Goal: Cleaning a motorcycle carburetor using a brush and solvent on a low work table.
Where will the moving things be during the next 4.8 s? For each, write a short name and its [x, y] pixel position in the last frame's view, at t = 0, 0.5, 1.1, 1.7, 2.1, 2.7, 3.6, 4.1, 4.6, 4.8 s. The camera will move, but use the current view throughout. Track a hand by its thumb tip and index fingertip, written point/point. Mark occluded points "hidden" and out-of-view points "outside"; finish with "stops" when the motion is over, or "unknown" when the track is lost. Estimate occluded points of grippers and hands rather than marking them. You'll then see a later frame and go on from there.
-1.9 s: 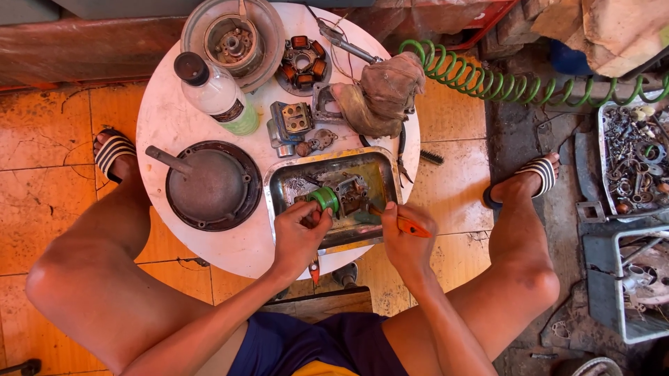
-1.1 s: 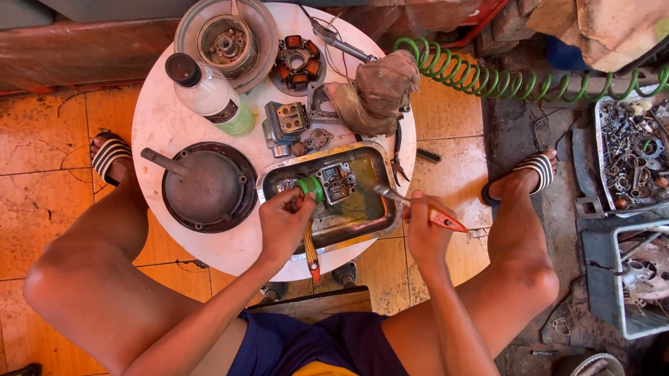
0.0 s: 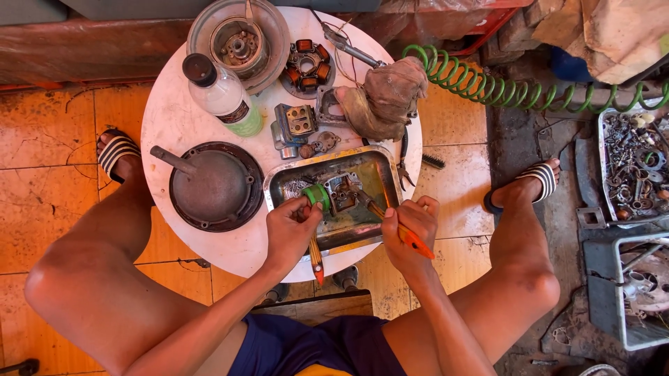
paintbrush with orange-tipped handle: [394, 223] [380, 238] [378, 233] [383, 224] [416, 209] [404, 220] [383, 225] [387, 219] [395, 214] [398, 220]
left hand: [317, 206]/[316, 222] [316, 205]/[315, 221] [316, 206]/[316, 222] [316, 207]/[315, 222] [315, 200]/[312, 215] [315, 209]/[310, 217] [328, 215]/[323, 223] stops
right hand: [388, 206]/[388, 231] [374, 215]/[373, 238] [371, 211]/[374, 238] [376, 205]/[377, 234] [412, 198]/[415, 223] [400, 207]/[395, 231] [377, 203]/[381, 236] [378, 202]/[375, 228] [388, 193]/[384, 224] [385, 198]/[385, 230]

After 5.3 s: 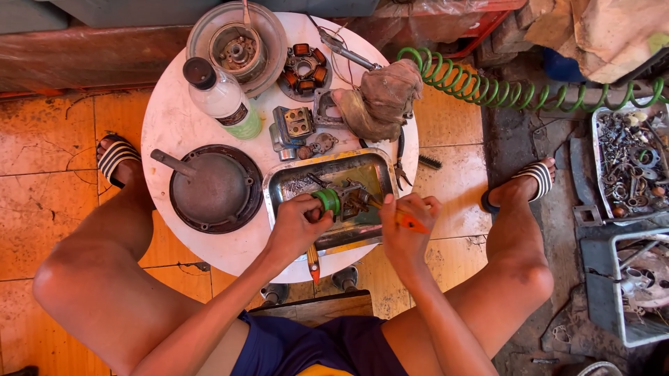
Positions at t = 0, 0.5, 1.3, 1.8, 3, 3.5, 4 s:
metal carburetor with green intake: [343, 200] [343, 198] [346, 203] [347, 203] [349, 205] [342, 195] [338, 187]
paintbrush with orange-tipped handle: [397, 214] [390, 222] [397, 211] [396, 211] [423, 205] [415, 221] [381, 228]
left hand: [328, 215]/[321, 222] [327, 213]/[321, 221] [333, 219]/[325, 227] [337, 221]/[328, 229] [334, 224]/[329, 228] [324, 204]/[322, 212] [317, 192]/[316, 206]
right hand: [387, 193]/[384, 222] [379, 198]/[380, 231] [390, 191]/[387, 220] [386, 192]/[389, 221] [422, 193]/[416, 219] [410, 201]/[400, 227] [371, 211]/[377, 231]

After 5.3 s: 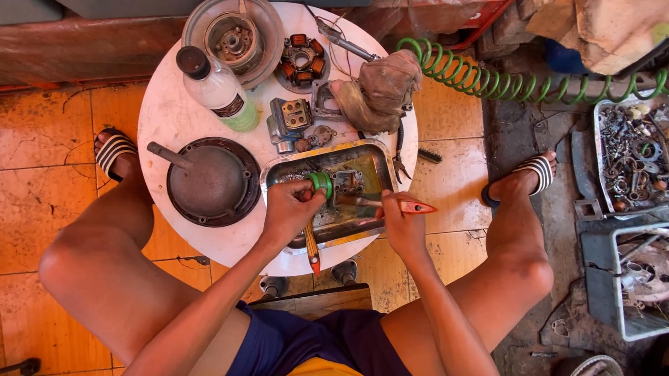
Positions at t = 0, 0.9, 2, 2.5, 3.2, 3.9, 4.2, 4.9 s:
paintbrush with orange-tipped handle: [389, 205] [388, 205] [397, 210] [383, 227] [382, 214] [380, 218] [388, 206] [374, 224]
right hand: [385, 193]/[377, 216] [386, 192]/[376, 219] [396, 194]/[388, 221] [376, 206]/[376, 230] [371, 198]/[370, 221] [366, 200]/[367, 225] [380, 188]/[379, 213] [365, 205]/[367, 227]

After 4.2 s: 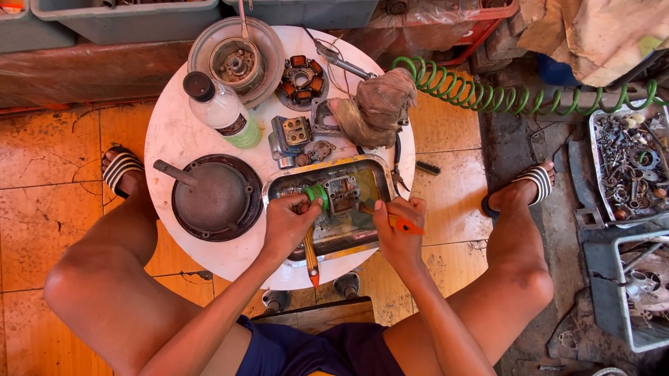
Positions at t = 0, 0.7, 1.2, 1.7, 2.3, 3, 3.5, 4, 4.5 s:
paintbrush with orange-tipped handle: [387, 217] [373, 235] [363, 242] [361, 243] [360, 240] [364, 238] [361, 235] [381, 232] [371, 232]
right hand: [379, 199]/[378, 224] [364, 217]/[366, 238] [353, 223]/[360, 243] [353, 224]/[357, 241] [352, 217]/[357, 238] [352, 214]/[356, 236] [351, 213]/[356, 237] [373, 211]/[373, 236] [363, 212]/[364, 240]

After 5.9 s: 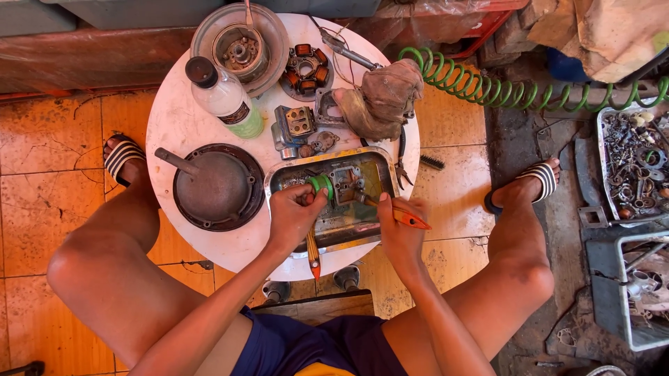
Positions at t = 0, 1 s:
paintbrush with orange-tipped handle: [392, 211] [380, 219]
right hand: [382, 194]/[379, 223] [365, 202]/[367, 224]

